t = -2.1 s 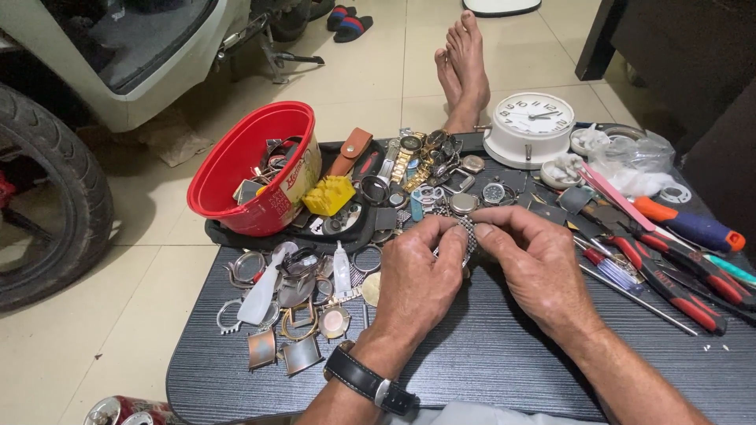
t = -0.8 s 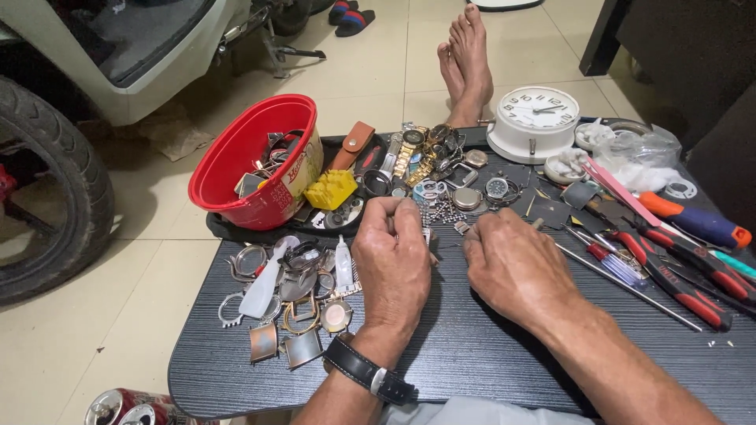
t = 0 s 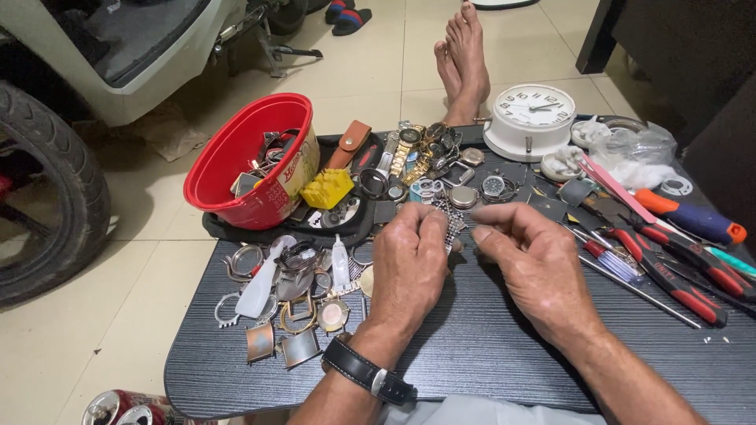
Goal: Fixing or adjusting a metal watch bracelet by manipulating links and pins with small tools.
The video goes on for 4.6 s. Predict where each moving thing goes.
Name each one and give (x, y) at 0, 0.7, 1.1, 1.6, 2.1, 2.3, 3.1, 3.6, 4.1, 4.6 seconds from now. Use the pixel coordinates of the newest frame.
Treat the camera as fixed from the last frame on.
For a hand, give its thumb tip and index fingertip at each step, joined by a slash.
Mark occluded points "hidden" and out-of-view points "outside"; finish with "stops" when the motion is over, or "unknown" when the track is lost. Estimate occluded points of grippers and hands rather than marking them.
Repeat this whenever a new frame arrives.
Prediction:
right hand: (479, 237)/(478, 216) (477, 242)/(492, 212) (475, 243)/(493, 212) (478, 242)/(495, 214) (476, 244)/(493, 217) (467, 252)/(476, 225) (459, 245)/(461, 236) (469, 232)/(469, 232) (471, 230)/(471, 230) (466, 233)/(464, 231)

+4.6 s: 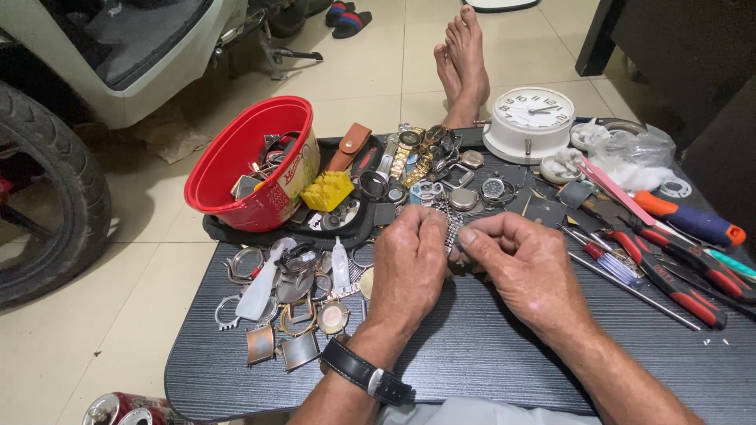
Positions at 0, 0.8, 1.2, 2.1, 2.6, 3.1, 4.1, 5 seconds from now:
silver watch with metal link bracelet: (452, 233) (482, 252) (475, 251) (478, 257) (480, 255) (479, 256) (466, 230) (448, 242)
small watchmaker's hammer with steel handle: (625, 287) (625, 287) (604, 270) (580, 285) (584, 283) (583, 280) (609, 275) (627, 289)
left hand: (431, 218)/(447, 232) (468, 235)/(482, 226) (484, 255)/(478, 260) (486, 266)/(480, 264) (486, 265)/(480, 264) (487, 264)/(482, 263) (475, 237)/(475, 220) (438, 219)/(450, 228)
right hand: (465, 235)/(463, 234) (477, 227)/(475, 221) (544, 237)/(550, 231) (532, 261)/(533, 263) (536, 257)/(536, 253) (532, 260)/(531, 247) (564, 247)/(558, 238) (520, 237)/(516, 227)

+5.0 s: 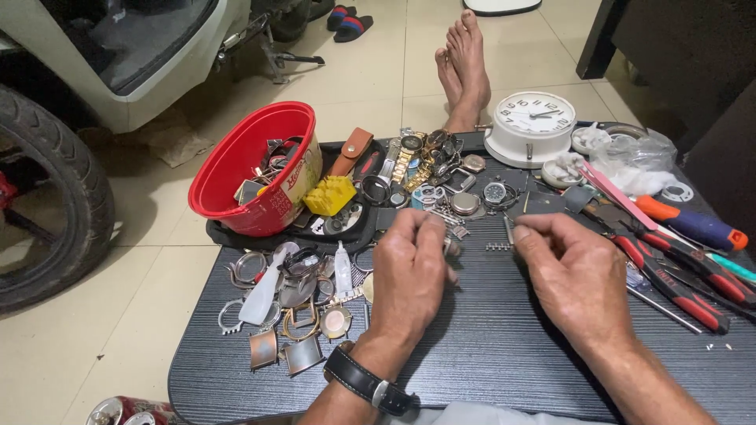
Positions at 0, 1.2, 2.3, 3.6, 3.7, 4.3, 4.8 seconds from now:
silver watch with metal link bracelet: (449, 244) (443, 251) (480, 256) (479, 257) (478, 258) (483, 252) (478, 260)
short section of silver bracelet links: (499, 247) (492, 246) (500, 220) (485, 234) (484, 234) (485, 232) (487, 229)
left hand: (439, 221)/(451, 230) (433, 230)/(446, 234) (468, 246)/(479, 269) (468, 243)/(481, 253) (468, 241)/(481, 252) (476, 252)/(471, 245) (467, 245)/(474, 252)
right hand: (521, 239)/(517, 229) (505, 252)/(507, 248) (504, 237)/(499, 223) (497, 250)/(487, 234) (495, 251)/(486, 237) (493, 252)/(491, 231) (496, 250)/(481, 233)

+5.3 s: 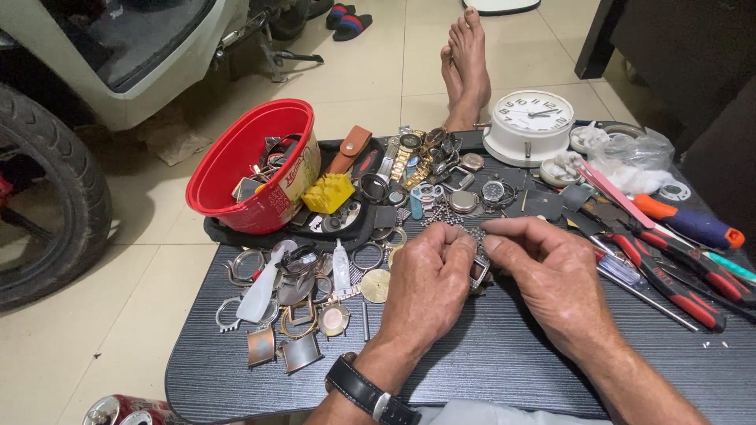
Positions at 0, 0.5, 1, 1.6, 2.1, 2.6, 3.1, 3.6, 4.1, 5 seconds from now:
silver watch with metal link bracelet: (478, 260) (481, 259) (479, 258) (479, 259) (479, 259) (477, 258) (468, 254) (471, 254) (477, 241) (470, 247)
left hand: (467, 245)/(473, 258) (469, 242)/(474, 256) (467, 240)/(471, 252) (463, 241)/(473, 258) (464, 241)/(474, 255) (505, 281)/(484, 230) (459, 234)/(468, 241) (462, 233)/(470, 266) (466, 232)/(494, 244) (471, 254)/(474, 241)
right hand: (491, 250)/(484, 233) (494, 243)/(493, 224) (491, 248)/(482, 231) (493, 249)/(482, 233) (507, 248)/(483, 235) (499, 245)/(490, 233) (493, 240)/(488, 224) (490, 246)/(485, 226) (493, 241)/(490, 218) (501, 239)/(495, 224)

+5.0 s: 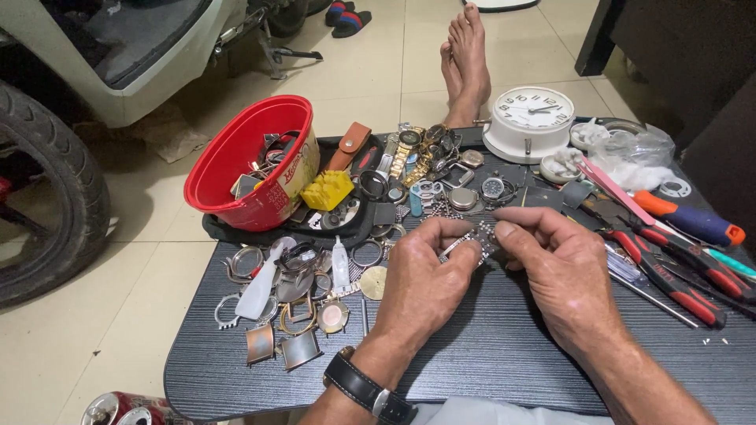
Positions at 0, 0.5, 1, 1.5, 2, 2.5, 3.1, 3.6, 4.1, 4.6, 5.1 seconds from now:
silver watch with metal link bracelet: (470, 243) (477, 258) (474, 271) (471, 266) (472, 267) (466, 261) (440, 240) (415, 237) (421, 236) stops
left hand: (471, 250)/(474, 237) (471, 243)/(474, 245) (470, 240)/(474, 251) (464, 235)/(469, 247) (465, 236)/(470, 246) (460, 231)/(464, 241) (416, 216)/(433, 224) (386, 208)/(403, 215) (392, 209)/(409, 215) stops
right hand: (501, 235)/(495, 221) (488, 247)/(479, 232) (488, 253)/(476, 233) (487, 250)/(486, 235) (487, 249)/(484, 236) (486, 235)/(479, 227) (475, 241)/(471, 231) (468, 249)/(459, 241) (465, 247)/(466, 259) (460, 260)/(457, 265) (459, 265)/(460, 260)

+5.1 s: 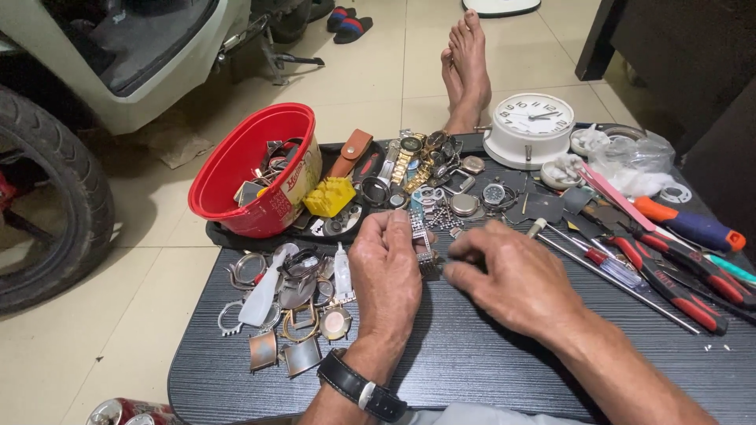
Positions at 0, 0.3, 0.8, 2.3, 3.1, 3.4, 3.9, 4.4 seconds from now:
silver watch with metal link bracelet: (422, 243) (425, 247) (459, 250) (471, 262) (460, 257) stops
left hand: (395, 215)/(412, 221) (405, 215)/(416, 225) (451, 231)/(456, 242) (463, 236)/(470, 244) (449, 230)/(456, 241) stops
right hand: (459, 272)/(460, 267) (458, 266)/(464, 279) (493, 244)/(475, 223) (483, 241)/(475, 249) (492, 255)/(491, 230) stops

